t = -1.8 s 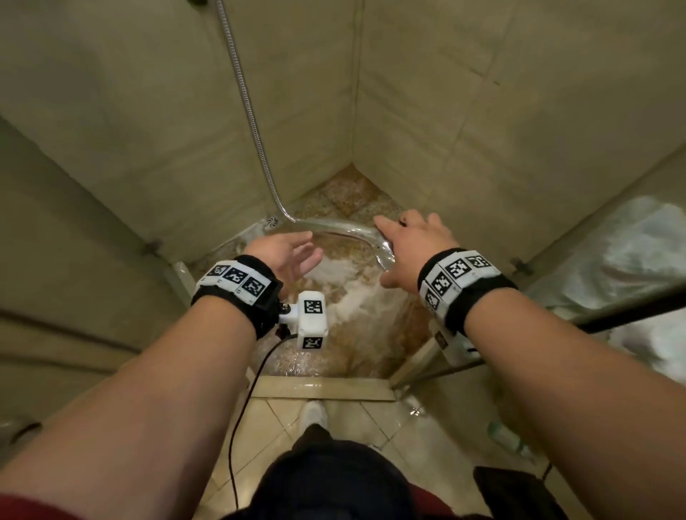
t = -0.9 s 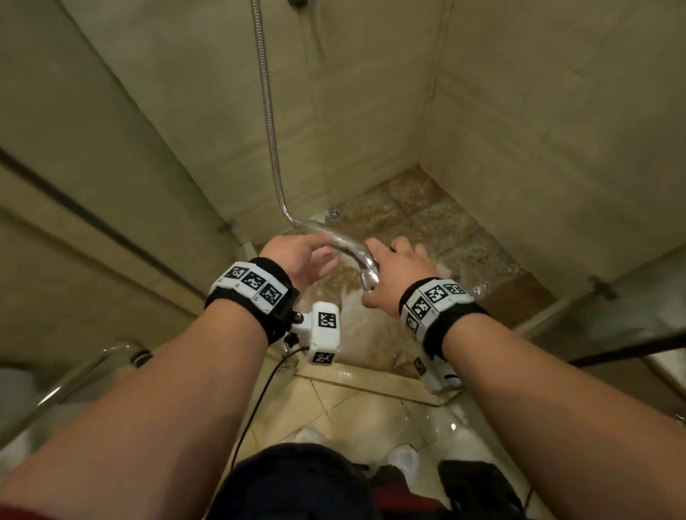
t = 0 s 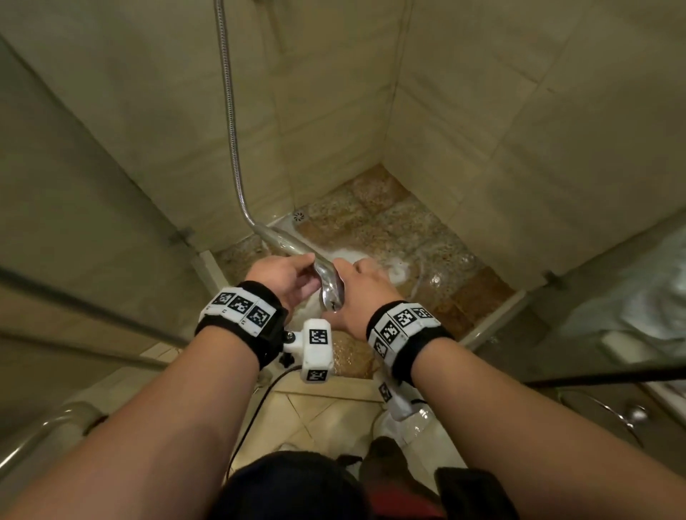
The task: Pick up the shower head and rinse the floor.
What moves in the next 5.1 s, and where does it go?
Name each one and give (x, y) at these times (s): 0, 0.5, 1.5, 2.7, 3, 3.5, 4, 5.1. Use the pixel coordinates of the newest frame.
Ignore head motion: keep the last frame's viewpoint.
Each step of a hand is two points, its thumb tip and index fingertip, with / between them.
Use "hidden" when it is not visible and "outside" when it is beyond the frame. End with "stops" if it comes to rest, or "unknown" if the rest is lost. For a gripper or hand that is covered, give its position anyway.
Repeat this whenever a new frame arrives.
chrome handheld shower head with hose: (315, 261) (334, 245) (285, 194) (355, 220) (426, 196) (467, 186) (416, 198) (411, 186)
left hand: (315, 258)/(315, 258) (341, 255)/(335, 252) (291, 206)/(279, 192) (352, 212)/(352, 221) (399, 186)/(396, 193) (414, 172)/(404, 165) (392, 184)/(390, 176) (393, 177)/(389, 169)
right hand: (318, 317)/(335, 270) (355, 307)/(360, 267) (292, 261)/(307, 221) (373, 267)/(378, 217) (445, 245)/(452, 195) (487, 229)/(489, 180) (435, 242)/(435, 193) (418, 236)/(430, 188)

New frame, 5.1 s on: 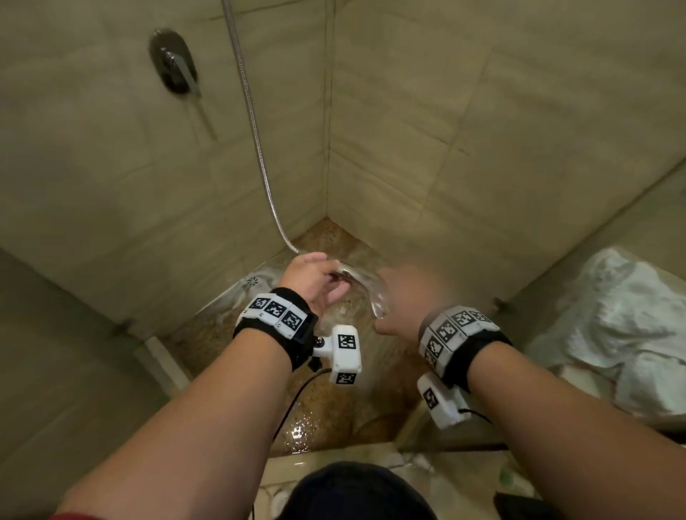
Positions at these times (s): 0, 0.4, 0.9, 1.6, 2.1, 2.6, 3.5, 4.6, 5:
chrome handheld shower head with hose: (357, 276) (287, 286) (263, 271) (279, 276) (294, 280) (305, 245) (299, 205) (283, 227) (282, 226)
left hand: (338, 269)/(333, 262) (287, 294)/(284, 282) (266, 285)/(257, 272) (284, 290)/(282, 277) (274, 262)/(261, 253) (249, 231)/(267, 238) (242, 195)/(258, 198) (234, 211)/(249, 216) (240, 212)/(252, 215)
right hand: (373, 326)/(375, 273) (297, 358)/(312, 307) (268, 355)/(287, 305) (282, 355)/(303, 309) (316, 331)/(319, 274) (342, 286)/(320, 238) (362, 232)/(322, 193) (319, 272)/(303, 218) (330, 258)/(301, 215)

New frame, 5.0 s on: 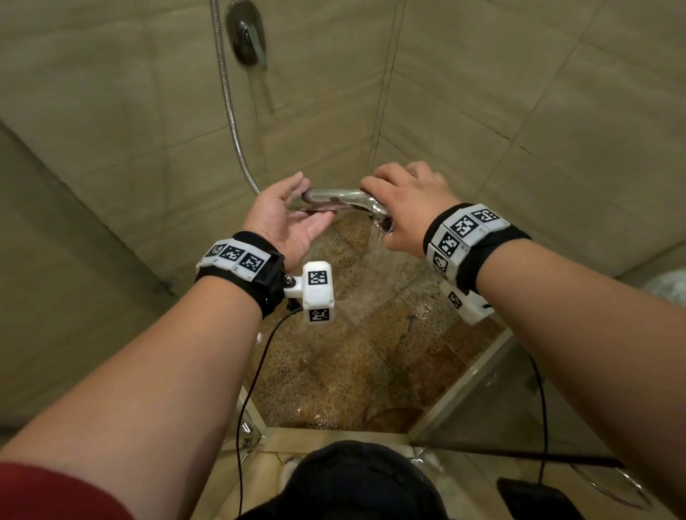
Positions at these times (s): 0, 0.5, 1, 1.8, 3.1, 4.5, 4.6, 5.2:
chrome handheld shower head with hose: (345, 199) (344, 183) (352, 199) (307, 184) (321, 210) (363, 188) (358, 193) (277, 204)
left hand: (308, 181)/(316, 186) (309, 166)/(308, 171) (321, 179)/(327, 185) (281, 157)/(280, 158) (292, 189)/(295, 209) (325, 172)/(344, 184) (323, 178)/(341, 190) (234, 189)/(259, 198)
right hand: (388, 238)/(365, 191) (396, 220)/(369, 175) (387, 243)/(372, 191) (328, 246)/(337, 192) (344, 273)/(353, 227) (414, 235)/(399, 183) (401, 246)/(392, 191) (312, 272)/(312, 217)

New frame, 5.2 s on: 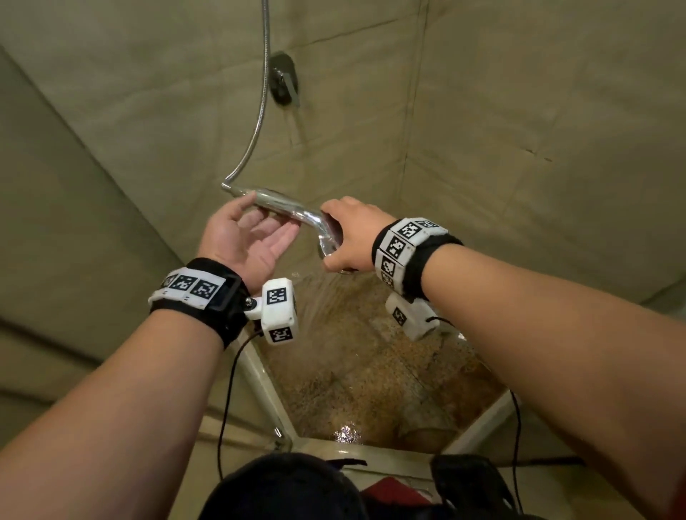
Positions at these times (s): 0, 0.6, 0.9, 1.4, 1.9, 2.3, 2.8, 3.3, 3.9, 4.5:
chrome handheld shower head with hose: (294, 209) (277, 190) (286, 184) (299, 185) (343, 182) (361, 174) (384, 174) (452, 209) (443, 254) (329, 254)
left hand: (259, 197)/(280, 206) (246, 178)/(266, 186) (258, 174)/(275, 182) (272, 174)/(285, 186) (314, 168)/(329, 190) (333, 162)/(338, 190) (356, 167)/(368, 189) (423, 200)/(436, 225) (420, 247)/(415, 263) (301, 244)/(303, 251)
right hand: (322, 266)/(324, 221) (308, 251)/(311, 205) (313, 246)/(319, 202) (327, 243)/(331, 202) (375, 230)/(370, 188) (409, 209)/(388, 166) (439, 208)/(415, 165) (497, 245)/(485, 207) (473, 293)/(472, 255) (346, 298)/(352, 263)

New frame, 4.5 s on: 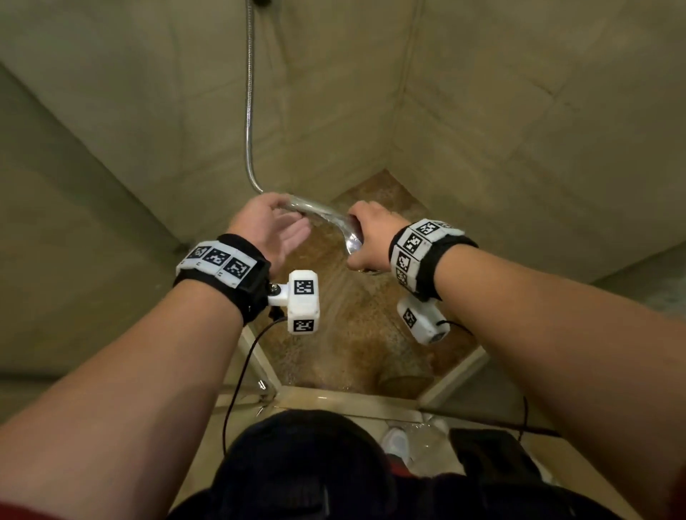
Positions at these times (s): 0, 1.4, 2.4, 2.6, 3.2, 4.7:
chrome handheld shower head with hose: (324, 212) (313, 92) (315, 140) (304, 102) (329, 111) (290, 81)
left hand: (289, 199)/(291, 207) (277, 106)/(282, 101) (279, 140)/(292, 147) (266, 110)/(280, 117) (295, 111)/(309, 125) (265, 81)/(276, 96)
right hand: (343, 266)/(351, 223) (357, 168)/(358, 122) (359, 199)/(358, 155) (352, 169)/(351, 129) (376, 170)/(376, 127) (333, 154)/(341, 103)

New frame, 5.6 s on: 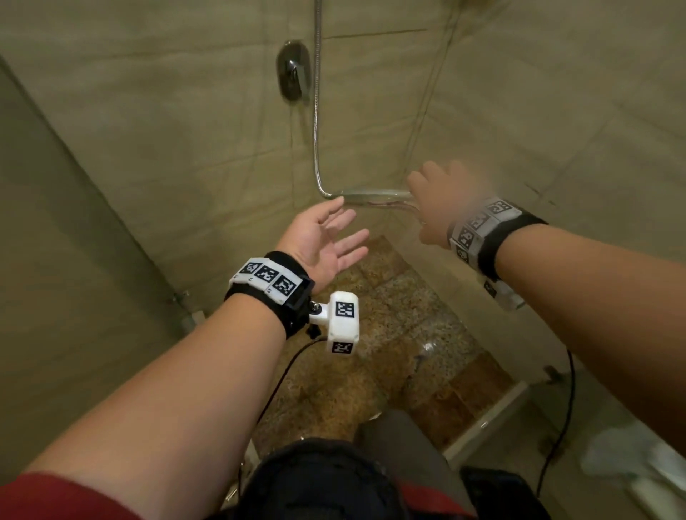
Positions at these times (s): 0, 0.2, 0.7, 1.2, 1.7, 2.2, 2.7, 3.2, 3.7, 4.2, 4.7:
chrome handheld shower head with hose: (384, 198) (375, 190) (326, 162) (366, 126) (376, 133) (370, 114) (360, 99) (367, 99) (380, 111) stops
chrome faucet lever: (301, 81) (301, 81) (301, 81) (301, 81) (301, 81) (301, 81) (304, 75) (305, 69) (315, 71) stops
left hand: (346, 203)/(345, 211) (328, 198)/(327, 208) (315, 149)/(320, 161) (358, 106)/(360, 120) (360, 119)/(361, 131) (331, 85)/(338, 91) (314, 81)/(311, 91) (316, 78)/(309, 102) (340, 91)/(338, 98) (366, 112)/(364, 112) (368, 115)/(367, 109)
right hand: (423, 227)/(423, 194) (399, 227)/(411, 196) (351, 192)/(351, 170) (386, 157)/(386, 138) (395, 151)/(399, 139) (386, 125)/(391, 117) (374, 107)/(378, 101) (383, 107)/(387, 100) (394, 118)/(399, 112) (392, 117)/(396, 111) (390, 119)/(393, 112)

